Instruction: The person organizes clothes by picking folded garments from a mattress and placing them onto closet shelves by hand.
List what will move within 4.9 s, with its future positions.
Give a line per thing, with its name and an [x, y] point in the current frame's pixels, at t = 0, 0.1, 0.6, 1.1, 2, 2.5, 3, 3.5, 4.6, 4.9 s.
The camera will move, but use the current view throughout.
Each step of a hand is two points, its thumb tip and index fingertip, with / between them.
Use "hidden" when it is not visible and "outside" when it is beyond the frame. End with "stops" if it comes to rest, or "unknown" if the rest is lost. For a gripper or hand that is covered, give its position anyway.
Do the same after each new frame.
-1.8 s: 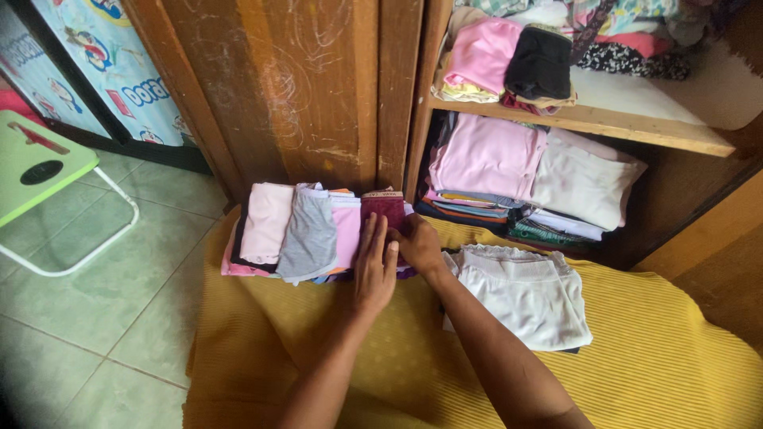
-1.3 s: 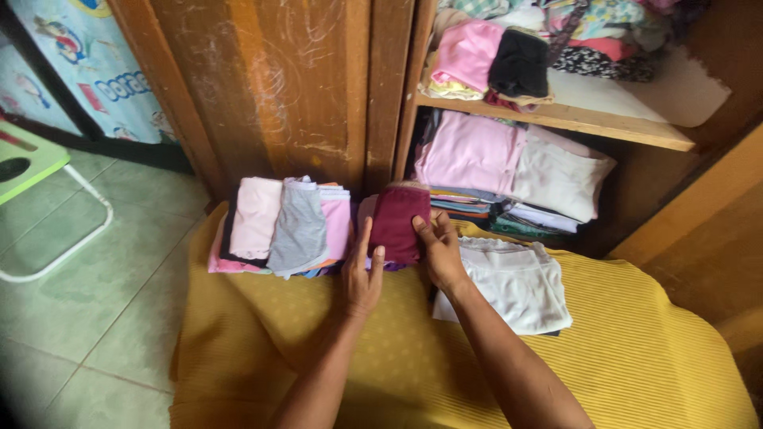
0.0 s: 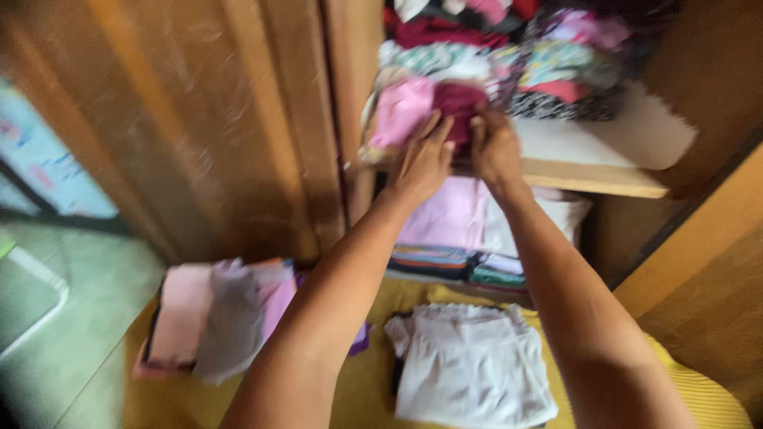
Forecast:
gray folded underwear: [229, 322] [229, 322] [231, 295] [247, 321] [411, 211] [425, 84] [407, 103] stops
lavender folded underwear: [346, 315] [346, 315] [346, 315] [346, 315] [346, 315] [346, 315] [346, 315] [340, 304] [456, 190] [495, 74]
left hand: [450, 143]/[449, 118] [437, 164]/[437, 134] [252, 319]/[252, 287] [232, 342]/[184, 304] [404, 240]/[385, 179] [404, 106]/[409, 77] [399, 164]/[394, 127] [337, 300]/[325, 273] [435, 191]/[423, 129] [473, 79]/[457, 14]
right hand: [476, 115]/[478, 104] [468, 140]/[472, 118] [311, 303]/[303, 293] [251, 331]/[259, 319] [429, 199]/[439, 185] [423, 113]/[430, 93] [430, 134]/[430, 114] [342, 293]/[360, 284] [468, 199]/[477, 194] [504, 78]/[527, 60]

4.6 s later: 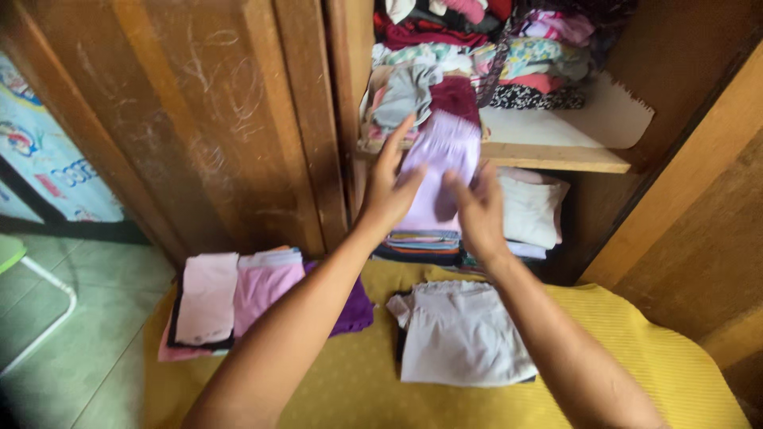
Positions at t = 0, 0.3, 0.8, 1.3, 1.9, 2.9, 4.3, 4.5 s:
lavender folded underwear: [439, 167] [466, 73] [438, 107] [443, 101] stops
purple folded underwear: [351, 309] [351, 309] [351, 309] [351, 309] [332, 290] [360, 319] [517, 107] [499, 123]
left hand: [422, 171]/[409, 118] [449, 78]/[433, 24] [432, 106]/[423, 92] [364, 225]/[366, 206] [335, 322]/[322, 292] [354, 329]/[340, 323] [480, 125]/[483, 100] [459, 128]/[453, 98]
right hand: [450, 176]/[457, 173] [474, 76]/[492, 61] [450, 104]/[449, 92] [405, 227]/[406, 210] [343, 299]/[351, 293] [375, 324]/[376, 309] [538, 104]/[538, 97] [515, 124]/[523, 115]

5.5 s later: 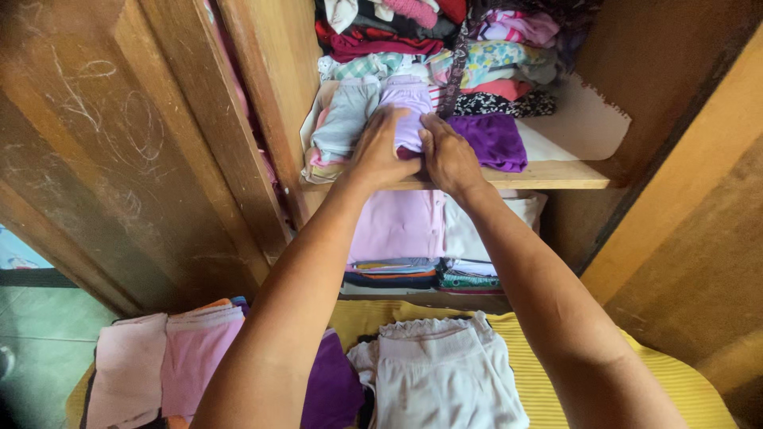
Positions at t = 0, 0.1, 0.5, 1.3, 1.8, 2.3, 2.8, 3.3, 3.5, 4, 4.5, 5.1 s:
purple underwear with light waistband: [333, 384] [333, 384] [333, 384] [300, 390] [427, 257] [487, 132] [465, 130] [488, 133] stops
white frilled shorts: [441, 375] [441, 375] [441, 375] [441, 375] [441, 375] [441, 375] [441, 375] [441, 375] [441, 375] [433, 395] [430, 405] [434, 414]
left hand: [419, 159]/[403, 110] [417, 173]/[410, 112] [358, 297]/[351, 254] [293, 388]/[262, 345] [405, 299]/[398, 251] [467, 141]/[473, 108] [443, 143]/[423, 124] [429, 234]/[437, 198] [403, 315]/[401, 281] outside/[360, 395] outside outside/[379, 398]
right hand: [423, 129]/[424, 115] [420, 137]/[423, 117] [379, 292]/[372, 278] [311, 382]/[319, 334] [442, 250]/[433, 230] [503, 112]/[504, 91] [463, 133]/[465, 118] [476, 196]/[476, 176] [460, 310]/[449, 290] [494, 428]/[503, 389] outside/[486, 410] [491, 424]/[499, 380]

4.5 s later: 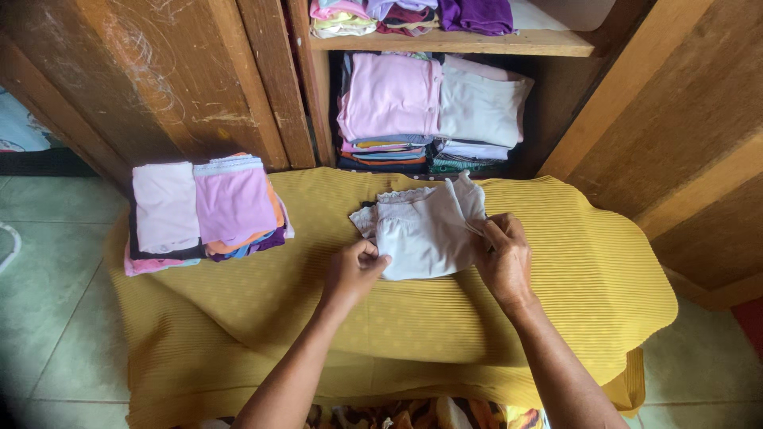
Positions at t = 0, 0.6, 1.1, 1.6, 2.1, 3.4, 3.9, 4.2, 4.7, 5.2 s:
white frilled shorts: [427, 232] [431, 235] [442, 213] [485, 95] [468, 104] [472, 136] stops
black folded shorts: hidden hidden [422, 256] [422, 256] [422, 256] [468, 122] [473, 97] stops
left hand: [388, 261]/[376, 262] [393, 260]/[383, 239] [404, 215]/[404, 180] [453, 95]/[457, 58] [442, 105]/[454, 78] [446, 101]/[446, 74] [472, 98]/[472, 64] [468, 104]/[464, 73] [384, 160]/[384, 129] [223, 233]/[196, 212]
right hand: [476, 239]/[472, 221] [474, 242]/[481, 213] [482, 213]/[478, 183] [522, 104]/[526, 70] [492, 107]/[492, 88] [508, 109]/[509, 92] [480, 84]/[493, 56] [472, 89]/[481, 65] [385, 153]/[377, 138] [251, 223]/[244, 199]

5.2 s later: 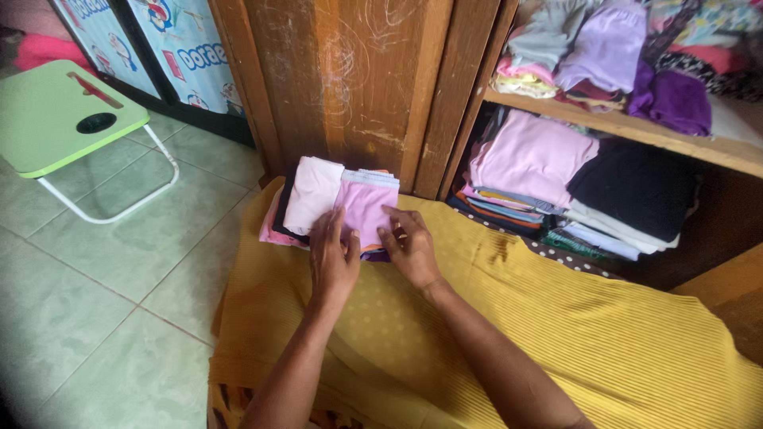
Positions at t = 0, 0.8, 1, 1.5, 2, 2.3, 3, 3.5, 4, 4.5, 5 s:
pink underwear with pale waistband: [366, 211] [407, 225] [454, 237] [661, 131] [672, 79] [672, 74] [666, 68] [645, 62] [679, 77] stops
orange folded underwear: [368, 209] [368, 209] [368, 209] [368, 209] [368, 209] [368, 209] [368, 209] [368, 209] [368, 209] [374, 210] [383, 222]
left hand: [356, 232]/[343, 206] [398, 235]/[390, 217] [444, 243]/[436, 217] [616, 169]/[613, 126] [675, 82]/[657, 39] [686, 73]/[643, 40] [684, 64]/[642, 37] [632, 117]/[649, 74] [557, 185]/[575, 150] [364, 240]/[361, 218] [362, 245]/[348, 220]
right hand: [381, 231]/[382, 208] [429, 231]/[427, 221] [465, 233]/[472, 215] [680, 130]/[708, 102] [688, 80]/[739, 51] [676, 81]/[722, 43] [670, 75]/[695, 53] [647, 78]/[655, 60] [606, 152]/[609, 136] [395, 227]/[404, 212] [418, 238]/[415, 236]

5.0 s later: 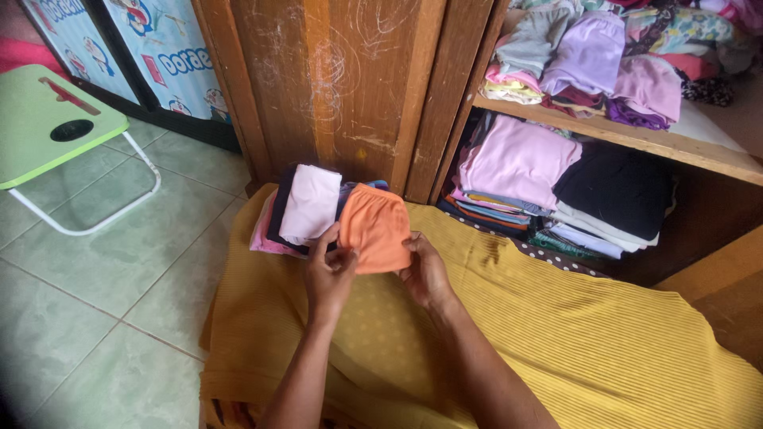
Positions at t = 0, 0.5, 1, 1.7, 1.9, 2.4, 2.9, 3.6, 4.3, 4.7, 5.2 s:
orange folded underwear: [374, 229] [420, 272] [565, 236] [646, 63] [655, 65] [672, 75] stops
blue folded underwear: [348, 193] [348, 193] [348, 193] [348, 193] [348, 193] [348, 193] [357, 224] [411, 266] [669, 112] [656, 57] [671, 62]
left hand: [355, 253]/[340, 228] [402, 270]/[399, 256] [537, 255]/[534, 215] [637, 75]/[629, 83] [625, 95]/[631, 89] [459, 208]/[467, 185] [361, 259]/[345, 233] [395, 280]/[382, 251] [625, 151]/[643, 106] [628, 99]/[623, 69] [472, 179]/[480, 145]
right hand: [411, 244]/[407, 242] [456, 264]/[446, 254] [581, 239]/[589, 212] [661, 69]/[679, 53] [668, 81]/[675, 68] [482, 211]/[477, 209] [364, 225]/[383, 208] [424, 265]/[432, 252] [669, 115]/[690, 89] [650, 76]/[653, 61] [497, 186]/[492, 171]

